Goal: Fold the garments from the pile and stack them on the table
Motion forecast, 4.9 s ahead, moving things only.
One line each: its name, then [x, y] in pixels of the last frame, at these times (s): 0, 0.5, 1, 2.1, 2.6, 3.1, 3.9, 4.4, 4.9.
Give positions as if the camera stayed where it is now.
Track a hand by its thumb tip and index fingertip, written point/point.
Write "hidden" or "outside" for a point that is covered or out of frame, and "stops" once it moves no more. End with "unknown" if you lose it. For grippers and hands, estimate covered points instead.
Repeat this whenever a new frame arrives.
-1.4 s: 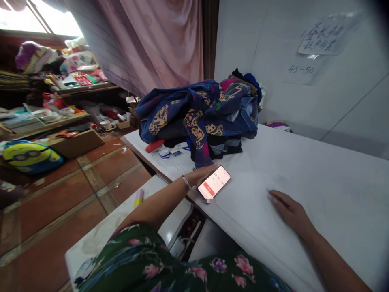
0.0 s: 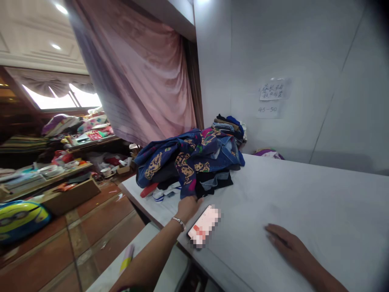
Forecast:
patterned blue denim shirt: [187, 158] [185, 155] [196, 146] outside outside [346, 248] [354, 257] [335, 232] [320, 248]
left hand: [202, 198]/[197, 205] [208, 157]/[203, 141] [192, 96]/[194, 99] unknown
right hand: [270, 237]/[265, 229] [268, 235]/[263, 229] [301, 253]/[292, 250] unknown

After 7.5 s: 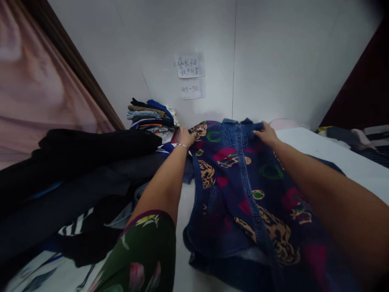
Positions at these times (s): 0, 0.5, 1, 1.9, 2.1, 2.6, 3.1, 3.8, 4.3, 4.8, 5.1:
patterned blue denim shirt: [246, 191] [255, 206] [259, 210] [258, 215] [254, 212] [252, 213] [254, 220] [252, 211] [253, 214] [254, 209] [255, 211]
left hand: [196, 134]/[191, 129] [217, 238]/[218, 222] [197, 244]/[202, 228] [173, 250]/[178, 234] [172, 242]/[180, 238] [168, 258]/[174, 241] [179, 212]/[180, 220] [171, 221]/[175, 227] [170, 259]/[182, 247] [261, 281]/[254, 266] [255, 268]/[253, 269]
right hand: [254, 133]/[257, 126] [310, 198]/[305, 193] [355, 245]/[343, 226] [283, 275]/[265, 245] [265, 247]/[248, 230] [272, 273]/[254, 252] [260, 261]/[239, 242] [251, 280]/[232, 266] outside outside/[274, 285] outside

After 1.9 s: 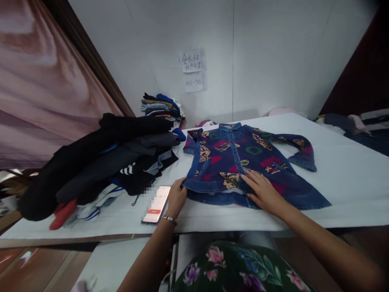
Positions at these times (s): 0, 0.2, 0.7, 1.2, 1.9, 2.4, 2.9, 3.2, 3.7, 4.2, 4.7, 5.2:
left hand: [185, 184]/[188, 178] [185, 178]/[189, 179] [182, 190]/[186, 182] [188, 161]/[189, 167] [183, 167]/[186, 171] [184, 186]/[190, 182] [238, 197]/[235, 193] [235, 193]/[235, 195] [241, 190]/[238, 194] [209, 173]/[209, 171] [193, 170]/[194, 176] [191, 175]/[191, 174]
right hand: [250, 192]/[241, 177] [242, 181]/[232, 173] [243, 189]/[235, 183] [237, 185]/[225, 178] [232, 198]/[222, 194] [234, 205]/[223, 204] [253, 212]/[246, 200] [252, 203]/[247, 203] [241, 210]/[236, 211] [294, 178]/[296, 172] [298, 180]/[296, 174] [297, 176]/[297, 171]

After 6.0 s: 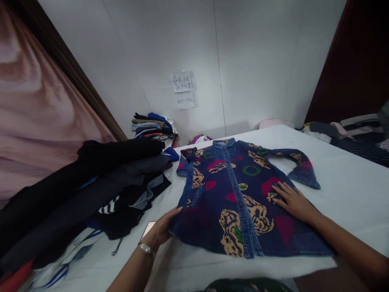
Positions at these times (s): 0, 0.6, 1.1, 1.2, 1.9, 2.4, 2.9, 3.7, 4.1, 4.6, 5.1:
left hand: [183, 207]/[188, 208] [188, 225]/[185, 214] [182, 232]/[175, 223] [181, 215]/[175, 210] [184, 170]/[180, 169] [155, 141]/[155, 140] [166, 154]/[160, 144] [201, 167]/[200, 161] unknown
right hand: [272, 199]/[270, 186] [264, 199]/[260, 185] [248, 213]/[241, 196] [239, 210]/[233, 193] [229, 219]/[222, 203] [229, 219]/[222, 203] [264, 167]/[262, 162] [292, 137]/[294, 135] [253, 177]/[246, 170] [302, 199]/[300, 189] [304, 196]/[295, 188]

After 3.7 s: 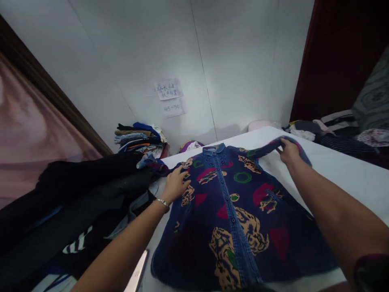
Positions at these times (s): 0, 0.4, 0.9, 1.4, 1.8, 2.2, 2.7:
patterned blue denim shirt: [229, 204] [230, 205] [232, 205] [230, 207] [227, 207] [218, 209] [214, 207]
right hand: [278, 140]/[280, 138] [244, 187]/[236, 180] [295, 206]/[292, 194] [297, 205]/[287, 194] [268, 213]/[259, 196] [227, 230]/[221, 211] [230, 229]/[223, 212]

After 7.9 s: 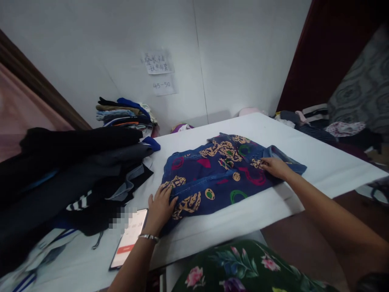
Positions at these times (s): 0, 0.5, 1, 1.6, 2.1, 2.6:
left hand: [174, 197]/[173, 188] [172, 185]/[173, 184] [185, 201]/[185, 191] [207, 175]/[209, 172] [232, 158]/[230, 160] [228, 160]/[229, 161]
right hand: [261, 164]/[259, 162] [276, 166]/[276, 168] [277, 170]/[278, 174] [256, 162]/[256, 158] [257, 154]/[256, 158] [258, 155]/[257, 158]

